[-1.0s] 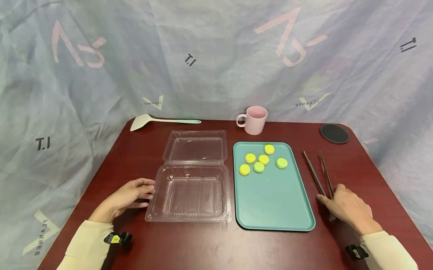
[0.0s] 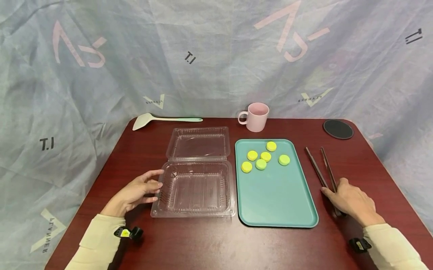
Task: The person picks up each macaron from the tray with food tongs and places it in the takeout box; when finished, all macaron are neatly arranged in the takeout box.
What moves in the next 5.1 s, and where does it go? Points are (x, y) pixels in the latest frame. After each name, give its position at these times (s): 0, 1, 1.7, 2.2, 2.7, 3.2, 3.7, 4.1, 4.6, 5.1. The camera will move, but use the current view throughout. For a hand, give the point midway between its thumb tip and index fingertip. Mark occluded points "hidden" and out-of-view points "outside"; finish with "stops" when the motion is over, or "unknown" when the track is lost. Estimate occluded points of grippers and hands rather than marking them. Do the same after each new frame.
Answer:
metal food tongs: (326, 179) (323, 168) (315, 178) (315, 182) (314, 183) (314, 182) (309, 175) (293, 172) (278, 173) (263, 174)
green macaron: (284, 160) (284, 160) (284, 160) (284, 160) (284, 160) (285, 158) (280, 152) (263, 150) (248, 152) (232, 155)
right hand: (335, 190) (333, 181) (325, 189) (324, 194) (324, 197) (325, 195) (319, 190) (306, 185) (292, 184) (279, 186)

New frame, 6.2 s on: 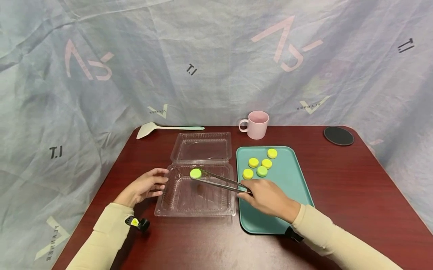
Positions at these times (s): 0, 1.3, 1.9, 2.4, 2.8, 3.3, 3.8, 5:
metal food tongs: (225, 183) (208, 184) (208, 184) (218, 182) (230, 177) (239, 177) (258, 176) (288, 169)
green macaron: (196, 174) (183, 180) stops
right hand: (242, 195) (223, 193) (224, 192) (234, 192) (247, 192) (256, 188) (272, 187) (301, 178)

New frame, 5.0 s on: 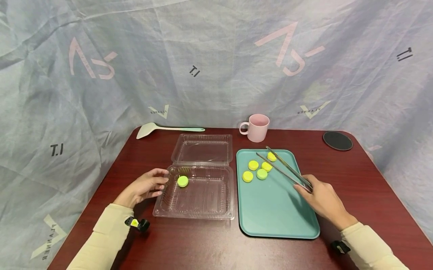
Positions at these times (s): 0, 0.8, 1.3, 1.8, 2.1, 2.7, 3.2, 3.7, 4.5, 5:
metal food tongs: (288, 172) (294, 174) (295, 175) (295, 174) (293, 173) (285, 172) (275, 174) (264, 177) (244, 183) (234, 188)
yellow macaron: (272, 157) (272, 157) (272, 157) (271, 155) (268, 153) (258, 152) (248, 153) (234, 159) (214, 168) (205, 178)
right hand: (300, 182) (306, 183) (307, 184) (306, 184) (305, 183) (298, 182) (290, 185) (278, 188) (260, 193) (251, 198)

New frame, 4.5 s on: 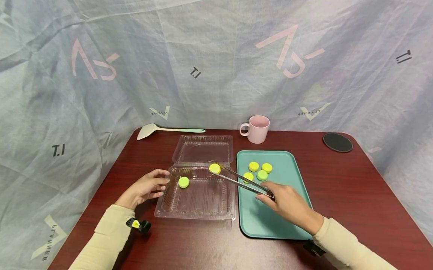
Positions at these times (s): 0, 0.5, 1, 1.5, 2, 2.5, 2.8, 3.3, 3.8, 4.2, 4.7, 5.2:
metal food tongs: (245, 184) (235, 189) (228, 187) (228, 186) (228, 186) (231, 183) (232, 183) (239, 178) (254, 174) (264, 175) (272, 182) (277, 189)
yellow macaron: (214, 169) (206, 179) (202, 181) stops
right hand: (260, 194) (252, 199) (245, 197) (243, 194) (243, 193) (248, 195) (248, 193) (256, 191) (272, 190) (280, 190) (288, 195) (293, 202)

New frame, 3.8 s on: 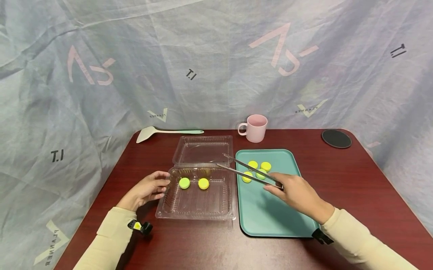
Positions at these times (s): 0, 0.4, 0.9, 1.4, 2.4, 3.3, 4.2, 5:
metal food tongs: (252, 173) (262, 174) (271, 181) (276, 188) (276, 191) (276, 188) (265, 181) (249, 188)
yellow macaron: (247, 177) (247, 177) (247, 177) (247, 177) (247, 177) (246, 173) (232, 168) (218, 178)
right hand: (270, 188) (278, 189) (286, 193) (292, 199) (292, 202) (291, 199) (280, 194) (265, 197)

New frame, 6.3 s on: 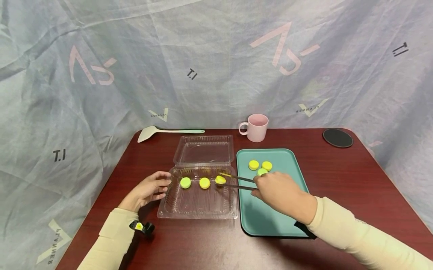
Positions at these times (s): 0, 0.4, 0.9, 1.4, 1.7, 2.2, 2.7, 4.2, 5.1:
metal food tongs: (245, 184) (247, 185) (248, 183) (250, 179) (253, 177) (263, 177) (272, 178) (287, 191) (288, 190)
right hand: (259, 193) (260, 194) (262, 194) (265, 191) (268, 190) (277, 191) (284, 191) (301, 203) (301, 202)

